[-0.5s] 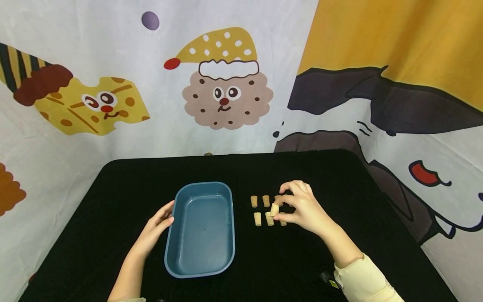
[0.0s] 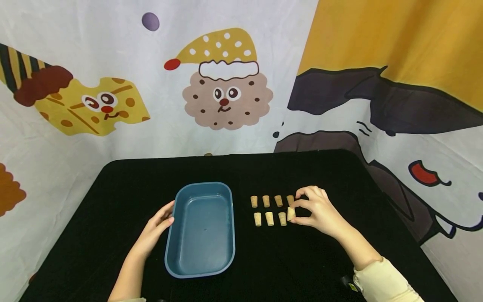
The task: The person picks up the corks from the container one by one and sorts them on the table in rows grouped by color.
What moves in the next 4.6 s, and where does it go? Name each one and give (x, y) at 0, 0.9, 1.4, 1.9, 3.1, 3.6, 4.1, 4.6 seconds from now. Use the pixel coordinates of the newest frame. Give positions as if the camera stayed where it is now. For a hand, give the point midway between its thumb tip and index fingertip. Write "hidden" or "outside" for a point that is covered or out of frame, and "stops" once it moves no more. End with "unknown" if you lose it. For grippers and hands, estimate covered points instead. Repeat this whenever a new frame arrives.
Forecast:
right hand: (294, 217) (298, 219) (300, 215) (298, 218) (302, 222) (303, 222) (300, 224) (299, 224)

